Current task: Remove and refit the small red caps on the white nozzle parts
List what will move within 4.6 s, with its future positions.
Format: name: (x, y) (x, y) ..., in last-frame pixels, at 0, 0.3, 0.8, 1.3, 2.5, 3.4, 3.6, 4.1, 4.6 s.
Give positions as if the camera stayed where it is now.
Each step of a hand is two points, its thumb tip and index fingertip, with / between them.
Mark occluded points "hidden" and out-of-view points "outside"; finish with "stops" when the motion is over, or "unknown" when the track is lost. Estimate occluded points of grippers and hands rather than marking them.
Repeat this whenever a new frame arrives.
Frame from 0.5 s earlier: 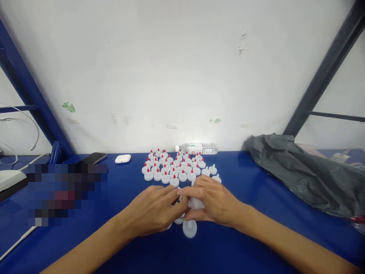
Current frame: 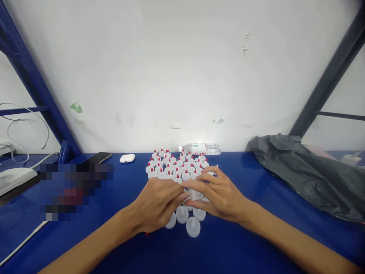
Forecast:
white plastic nozzle part: (195, 195) (192, 187) hidden hidden hidden hidden hidden hidden hidden
white plastic nozzle part: (199, 184) (199, 184) (199, 184) (199, 184) (201, 178) (192, 192) (192, 194) (192, 194) (208, 168)
small red cap: (200, 179) (200, 179) (200, 179) (200, 179) hidden (179, 190) (179, 191) hidden hidden
left hand: (181, 195)/(177, 204) (180, 185)/(168, 202) (163, 178)/(163, 182) (163, 182)/(164, 181) (165, 182)/(164, 187) (182, 193)/(179, 190) (183, 196)/(179, 192) (184, 191)/(170, 206) (166, 177)/(166, 181)
right hand: (188, 202)/(186, 184) (198, 184)/(190, 178) (210, 165)/(210, 164) (205, 175)/(204, 175) (202, 181)/(194, 171) (192, 202)/(186, 194) (191, 202)/(184, 189) (196, 195)/(189, 190) (208, 171)/(202, 166)

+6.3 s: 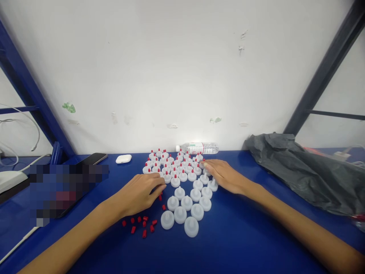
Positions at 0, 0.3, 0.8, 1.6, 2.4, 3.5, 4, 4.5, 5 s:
white plastic nozzle part: hidden (208, 162) (190, 197) (202, 168) hidden hidden hidden hidden hidden
white plastic nozzle part: hidden hidden hidden hidden hidden (189, 179) (184, 188) hidden hidden
small red cap: hidden hidden (177, 189) (151, 162) hidden hidden hidden hidden hidden
small red cap: hidden hidden hidden hidden hidden (181, 179) (171, 180) (162, 181) (154, 182)
left hand: (165, 185)/(161, 193) (163, 180)/(162, 187) (177, 195)/(177, 194) (156, 168)/(147, 180) (158, 185)/(151, 191) (173, 196)/(171, 185) (177, 191)/(169, 201) (158, 175)/(154, 183) (156, 185)/(156, 188)
right hand: (208, 168)/(200, 166) (207, 165)/(204, 161) (187, 205)/(184, 199) (206, 175)/(202, 176) (211, 159)/(204, 161) (190, 184)/(183, 185) (183, 197)/(181, 197) (215, 151)/(211, 149) (211, 154)/(204, 155)

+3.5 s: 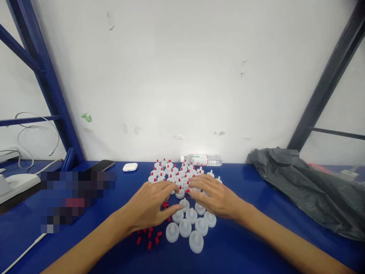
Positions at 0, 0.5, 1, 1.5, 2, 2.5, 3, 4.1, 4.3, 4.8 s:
white plastic nozzle part: (195, 190) (191, 199) hidden hidden hidden hidden hidden hidden hidden hidden
white plastic nozzle part: hidden hidden hidden hidden hidden (192, 184) (187, 193) hidden hidden hidden
small red cap: (188, 190) (177, 191) (168, 191) (160, 191) hidden hidden hidden hidden hidden hidden
left hand: (180, 207)/(178, 195) (184, 201)/(176, 211) (165, 185)/(160, 193) (162, 194)/(162, 197) (166, 191)/(163, 200) (180, 199)/(178, 189) (178, 192)/(167, 209) (167, 189)/(171, 191) (166, 190)/(171, 188) (165, 193)/(166, 198)
right hand: (196, 196)/(189, 196) (190, 208)/(188, 207) (220, 164)/(216, 162) (216, 166)/(209, 167) (206, 169)/(198, 167) (196, 192)/(189, 189) (195, 199)/(188, 200) (208, 174)/(201, 170) (209, 173)/(202, 171) (206, 181)/(199, 186)

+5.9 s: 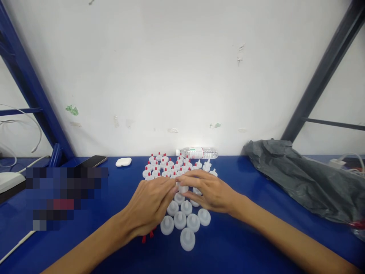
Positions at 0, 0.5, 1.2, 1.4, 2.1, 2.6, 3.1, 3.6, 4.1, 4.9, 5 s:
white plastic nozzle part: (183, 188) (206, 163) hidden hidden hidden hidden hidden hidden hidden hidden hidden
white plastic nozzle part: hidden hidden hidden hidden (183, 192) (180, 187) (199, 165) hidden hidden hidden hidden
white plastic nozzle part: hidden hidden hidden hidden hidden hidden hidden hidden (194, 177) (181, 193) (185, 183)
left hand: (173, 188)/(166, 200) (160, 178)/(160, 183) (154, 186)/(158, 190) (155, 188)/(158, 192) (175, 194)/(172, 192) (177, 179)/(166, 196) (153, 175)/(147, 182) (152, 188)/(151, 192) (156, 176)/(153, 186) (177, 189)/(166, 204) (169, 178)/(157, 196)
right hand: (188, 192)/(181, 183) (204, 166)/(201, 164) (201, 169)/(196, 169) (199, 172)/(192, 172) (183, 199)/(180, 198) (187, 194)/(184, 198) (202, 167)/(194, 162) (203, 168)/(194, 168) (195, 182)/(189, 178) (185, 202)/(184, 202) (192, 191)/(187, 193)

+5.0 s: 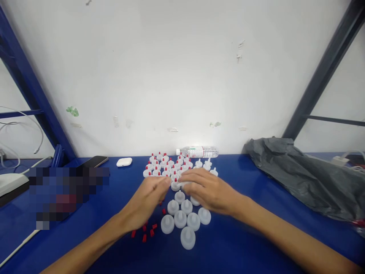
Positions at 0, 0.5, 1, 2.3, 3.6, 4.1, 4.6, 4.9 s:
white plastic nozzle part: (184, 183) (193, 177) hidden hidden hidden hidden hidden hidden
white plastic nozzle part: hidden hidden hidden (179, 195) (188, 164) hidden hidden hidden
white plastic nozzle part: hidden hidden hidden hidden hidden (172, 178) (167, 175) (185, 152)
left hand: (168, 177)/(156, 196) (150, 184)/(147, 187) (150, 189)/(149, 192) (172, 191)/(163, 207) (150, 191)/(153, 192) (162, 177)/(160, 181) (164, 169)/(158, 185) (147, 160)/(140, 174)
right hand: (191, 190)/(186, 193) (195, 179)/(190, 181) (196, 175)/(189, 175) (187, 197)/(181, 199) (190, 159)/(190, 168) (169, 184)/(167, 179) (166, 181)/(168, 182) (189, 155)/(186, 158)

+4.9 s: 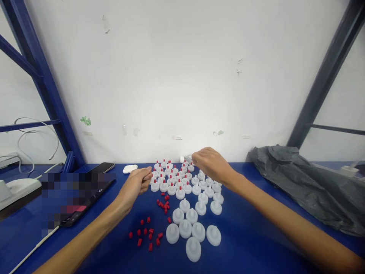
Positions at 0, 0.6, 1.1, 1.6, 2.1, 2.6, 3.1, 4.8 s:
white plastic nozzle part: (190, 160) (197, 171) hidden hidden hidden hidden hidden hidden
white plastic nozzle part: hidden hidden hidden hidden (192, 166) (175, 180) (172, 182) hidden
small red cap: hidden hidden hidden hidden hidden (167, 178) hidden (157, 192)
left hand: (155, 167)/(147, 181) (155, 191)/(154, 194) (159, 190)/(155, 197) (159, 188)/(154, 196) (158, 177)/(154, 188) (169, 182)/(164, 186) (169, 174)/(159, 190) (154, 192)/(159, 195)
right hand: (194, 163)/(191, 165) (195, 168)/(194, 171) (194, 165)/(196, 170) (193, 165)/(194, 169) (192, 164)/(190, 164) (180, 182)/(173, 185) (178, 184)/(174, 188) unknown

